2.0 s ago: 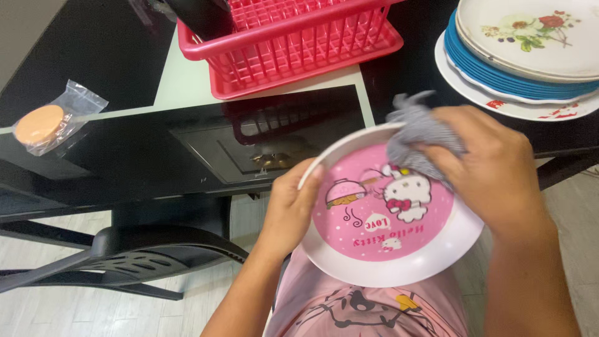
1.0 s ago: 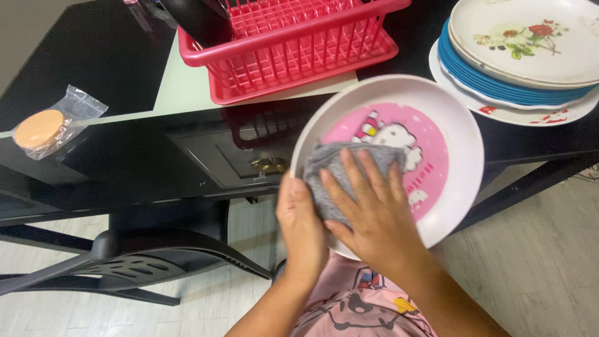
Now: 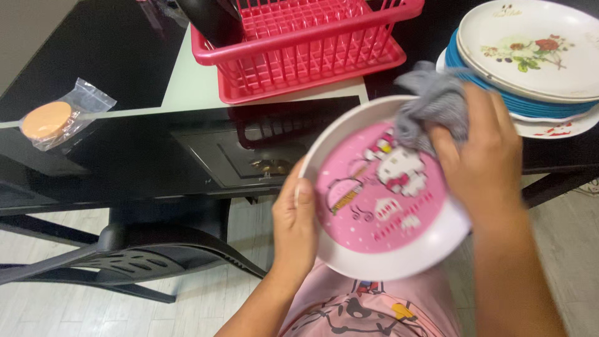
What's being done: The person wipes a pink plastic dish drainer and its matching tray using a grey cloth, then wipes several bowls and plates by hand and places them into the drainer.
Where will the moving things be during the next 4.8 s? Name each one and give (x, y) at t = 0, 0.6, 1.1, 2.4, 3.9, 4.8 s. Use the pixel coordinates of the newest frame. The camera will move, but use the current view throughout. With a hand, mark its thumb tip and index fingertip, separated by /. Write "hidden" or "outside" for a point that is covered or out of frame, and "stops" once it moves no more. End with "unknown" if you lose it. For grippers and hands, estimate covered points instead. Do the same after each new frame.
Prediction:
pink and white Hello Kitty plate: (386, 187) (384, 166) (367, 153) (373, 156) (407, 181) (397, 121)
grey cloth: (432, 108) (474, 145) (461, 145) (462, 160) (486, 141) (374, 109)
left hand: (299, 180)/(304, 157) (295, 169)/(306, 152) (282, 161)/(301, 162) (287, 171)/(304, 154) (350, 250)/(320, 176) (330, 191)/(349, 158)
right hand: (431, 128)/(460, 92) (463, 154)/(480, 137) (447, 156)/(465, 143) (448, 173)/(486, 155) (479, 150)/(486, 127) (395, 135)/(395, 87)

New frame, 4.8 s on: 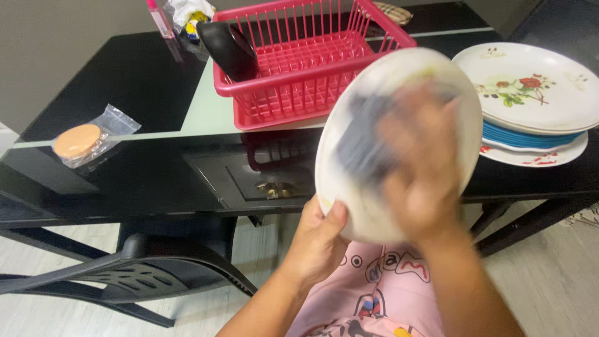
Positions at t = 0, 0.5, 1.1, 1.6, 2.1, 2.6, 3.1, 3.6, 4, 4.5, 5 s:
pink and white Hello Kitty plate: (399, 146) (384, 161) (355, 132) (243, 114) (171, 118) (174, 117) (180, 133) (180, 136) (140, 78) (244, 27) (238, 33)
grey cloth: (379, 136) (407, 78) (340, 188) (391, 131) (390, 135) (414, 130) (417, 108) (411, 115) (404, 122) (379, 154) (378, 154)
pink plastic dish drainer: (307, 58) (307, 58) (307, 58) (332, 51) (321, 60) (322, 60) (314, 70) (317, 75) (331, 71) (314, 61) (314, 61)
pink drainer tray: (304, 109) (304, 109) (304, 109) (347, 98) (323, 110) (320, 111) (318, 114) (315, 116) (321, 116) (309, 110) (308, 110)
left hand: (341, 205)/(357, 178) (323, 198)/(344, 174) (298, 175)/(318, 156) (206, 187)/(212, 153) (142, 190)/(144, 156) (147, 190)/(152, 157) (156, 195)/(159, 166) (159, 195)/(164, 167) (126, 119)/(112, 94) outside (220, 10)/outside
right hand: (397, 157)/(396, 118) (399, 91)/(419, 51) (358, 208)/(350, 178) (394, 113)/(398, 88) (389, 119)/(389, 107) (414, 99)/(429, 76) (391, 89)/(401, 73) (390, 98)/(403, 86) (406, 87)/(432, 52) (394, 127)/(394, 120) (393, 126)/(389, 124)

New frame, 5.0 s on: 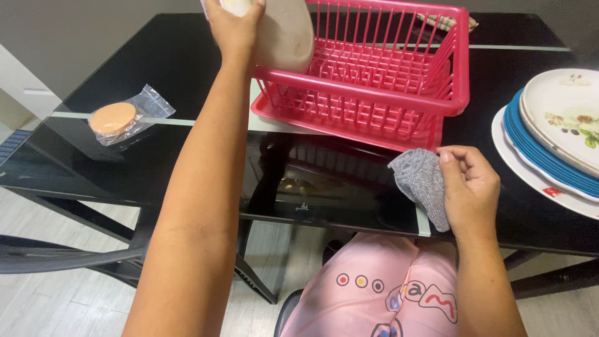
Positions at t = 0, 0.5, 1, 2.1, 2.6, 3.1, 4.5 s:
pink and white Hello Kitty plate: (279, 30) (265, 29) stops
grey cloth: (420, 183) (435, 178) (440, 149) (443, 143) (439, 134) (439, 134) (425, 157)
white floral plate: (573, 120) (573, 120) (573, 120) (573, 120) (573, 120) (573, 120) outside
left hand: (262, 2)/outside (213, 13)/(228, 23) (256, 103)/(267, 97) (260, 110)/(255, 113) (262, 115)/(259, 115) (263, 114)/(259, 112) (538, 105)/(531, 88)
right hand: (443, 154)/(439, 151) (451, 148)/(449, 141) (447, 123)/(439, 121) (441, 114)/(458, 95) (438, 103)/(457, 92) (436, 101)/(459, 90) (439, 144)/(442, 141)

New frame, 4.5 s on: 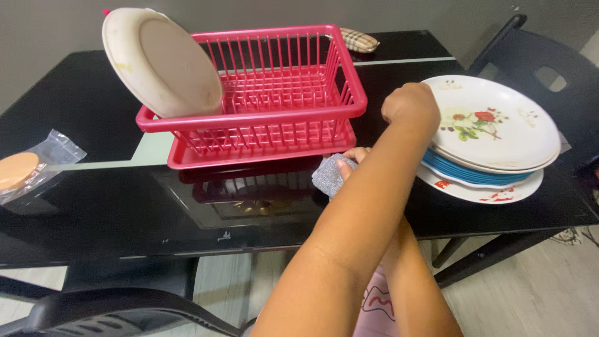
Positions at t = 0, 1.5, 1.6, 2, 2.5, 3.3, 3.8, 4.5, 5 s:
grey cloth: (331, 175) (418, 240) (302, 253) (327, 259) (338, 256) (361, 234) (362, 227) (360, 221) (312, 245)
white floral plate: (482, 122) (340, 223) (366, 242) (366, 288) (364, 296) (359, 299) (361, 294) (336, 272) (342, 281)
left hand: (422, 117)/(415, 103) (242, 232)/(273, 221) (259, 251)/(287, 232) (281, 280)/(299, 249) (283, 287)/(303, 254) (288, 290)/(308, 258) (289, 285)/(306, 253) (260, 277)/(279, 243) (265, 273)/(286, 241)
right hand: (340, 162)/(343, 158) (416, 257)/(438, 240) (320, 275)/(338, 241) (335, 263)/(337, 237) (337, 266)/(334, 240) (361, 244)/(365, 228) (359, 242)/(369, 222) (336, 242)/(357, 202) (296, 265)/(311, 222)

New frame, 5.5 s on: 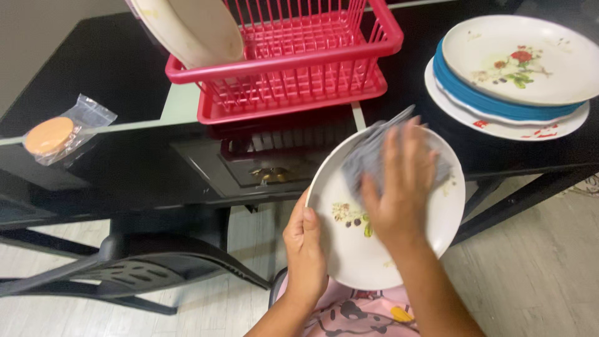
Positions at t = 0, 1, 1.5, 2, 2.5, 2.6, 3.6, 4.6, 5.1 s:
grey cloth: (379, 157) (388, 166) (393, 150) (403, 137) (387, 168) (349, 185) (338, 182) (347, 184) (368, 161)
white floral plate: (385, 207) (351, 176) (387, 223) (374, 207) (378, 204) (388, 203) (377, 195) (387, 202) (387, 196)
left hand: (309, 206)/(323, 182) (271, 200)/(285, 176) (313, 194)/(332, 187) (301, 204)/(318, 186) (302, 220)/(315, 193) (308, 216)/(319, 190) (291, 210)/(304, 184) (295, 209)/(311, 186) (298, 212)/(314, 187)
right hand: (354, 178)/(381, 135) (373, 193)/(397, 149) (403, 161)/(400, 118) (395, 159)/(413, 116) (381, 174)/(390, 140) (344, 198)/(350, 165) (322, 216)/(337, 162) (330, 217)/(339, 164) (333, 206)/(354, 151)

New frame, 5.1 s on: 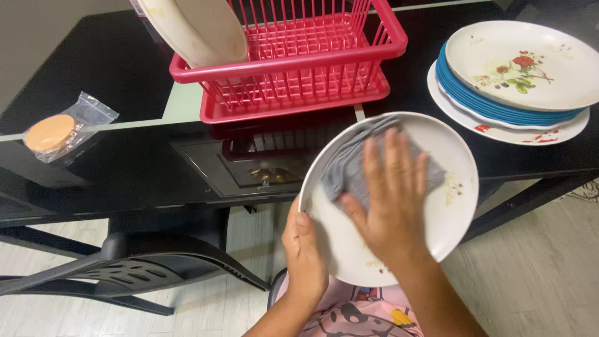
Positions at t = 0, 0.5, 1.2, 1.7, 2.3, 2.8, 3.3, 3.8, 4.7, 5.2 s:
grey cloth: (370, 164) (349, 184) (417, 159) (429, 141) (394, 178) (321, 173) (512, 175) (484, 174) (497, 189) (357, 187)
white floral plate: (388, 198) (376, 188) (347, 172) (363, 187) (340, 154) (373, 182) (370, 187) (388, 182) (386, 148) (407, 200)
left hand: (300, 213)/(315, 188) (293, 211)/(304, 185) (264, 199)/(280, 177) (279, 184)/(300, 178) (248, 187)/(271, 167) (279, 203)/(302, 185) (271, 203)/(295, 183) (330, 243)/(292, 187) (364, 244)/(366, 213) (324, 221)/(350, 203)
right hand: (335, 208)/(356, 153) (331, 220)/(353, 165) (406, 179)/(443, 134) (429, 156)/(448, 118) (393, 205)/(404, 167) (321, 205)/(316, 156) (485, 191)/(503, 167) (468, 183)/(479, 156) (510, 210)/(500, 178) (364, 207)/(372, 160)

